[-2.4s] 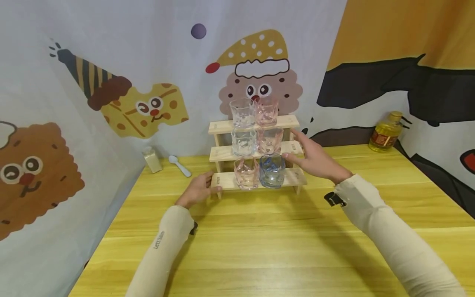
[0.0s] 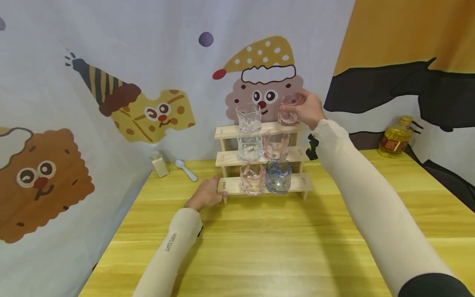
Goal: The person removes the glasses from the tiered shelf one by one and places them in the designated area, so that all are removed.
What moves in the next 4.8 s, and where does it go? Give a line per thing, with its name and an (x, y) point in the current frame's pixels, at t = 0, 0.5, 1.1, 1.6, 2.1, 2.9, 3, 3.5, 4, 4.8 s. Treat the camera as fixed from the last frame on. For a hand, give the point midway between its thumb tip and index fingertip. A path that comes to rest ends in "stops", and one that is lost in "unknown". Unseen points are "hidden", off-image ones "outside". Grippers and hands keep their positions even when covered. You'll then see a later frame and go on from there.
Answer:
pink glass: (290, 111) (320, 112) (333, 130) (325, 146) (321, 157) (318, 159) (317, 159) (317, 160) (321, 157) (321, 157)
right hand: (289, 97) (325, 98) (337, 116) (329, 135) (323, 148) (320, 152) (320, 152) (320, 152) (318, 122) (279, 108)

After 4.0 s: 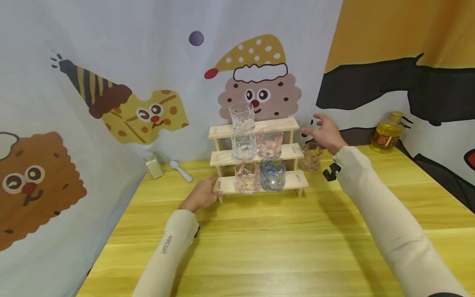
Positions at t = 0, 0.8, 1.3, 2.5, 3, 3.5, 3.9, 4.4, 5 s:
clear glass: (242, 117) (242, 117) (242, 116) (248, 112) (265, 104) (292, 108) (312, 116) (329, 129) (336, 140)
right hand: (310, 120) (271, 106) (246, 109) (250, 100) (266, 93) (293, 96) (315, 104) (334, 116) (341, 130)

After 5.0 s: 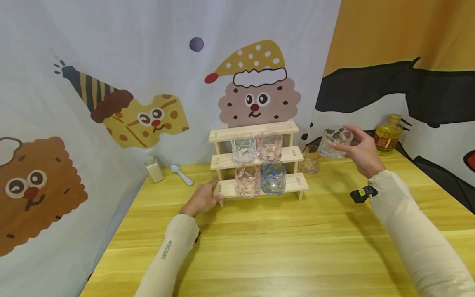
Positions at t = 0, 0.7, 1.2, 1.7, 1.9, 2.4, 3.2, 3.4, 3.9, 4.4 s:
clear glass: (335, 143) (340, 156) (337, 158) (337, 159) (338, 158) (336, 159) stops
right hand: (340, 133) (345, 148) (343, 150) (343, 150) (344, 151) (341, 153) (339, 146) (336, 134) (301, 131) (275, 139)

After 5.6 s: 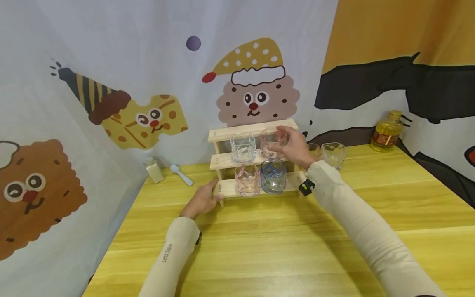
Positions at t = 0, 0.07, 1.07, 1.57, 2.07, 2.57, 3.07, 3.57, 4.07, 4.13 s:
pink glass: (272, 144) (274, 143) (332, 131) (365, 138) (363, 153) (357, 155) (352, 155) (352, 155) hidden hidden
right hand: (274, 135) (275, 135) (334, 121) (370, 127) (373, 142) (362, 147) (358, 146) (363, 142) (341, 130) (334, 130)

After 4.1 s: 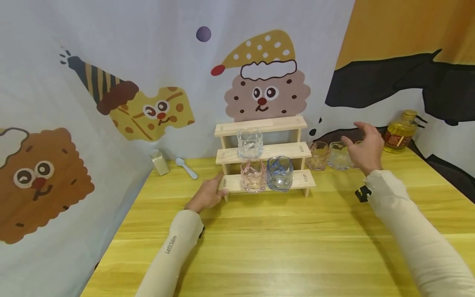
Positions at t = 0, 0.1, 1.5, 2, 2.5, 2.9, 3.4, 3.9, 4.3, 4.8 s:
clear glass: (250, 144) (250, 144) (249, 143) (251, 143) (254, 139) (270, 139) (304, 144) (329, 161) (328, 172) (324, 175)
right hand: (352, 129) (345, 128) (248, 135) (249, 134) (253, 130) (266, 130) (301, 133) (332, 153) (330, 167) (327, 170)

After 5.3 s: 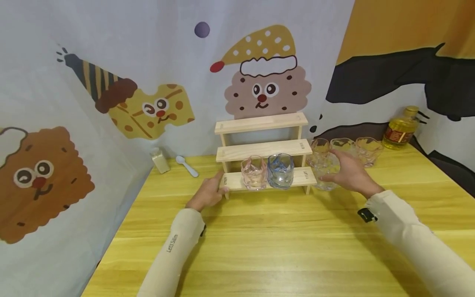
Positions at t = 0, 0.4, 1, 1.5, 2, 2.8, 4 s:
blue glass: (281, 170) (281, 170) (279, 170) (295, 167) (326, 161) (361, 160) (353, 169)
right hand: (324, 163) (292, 164) (280, 163) (299, 157) (331, 150) (368, 149) (356, 159)

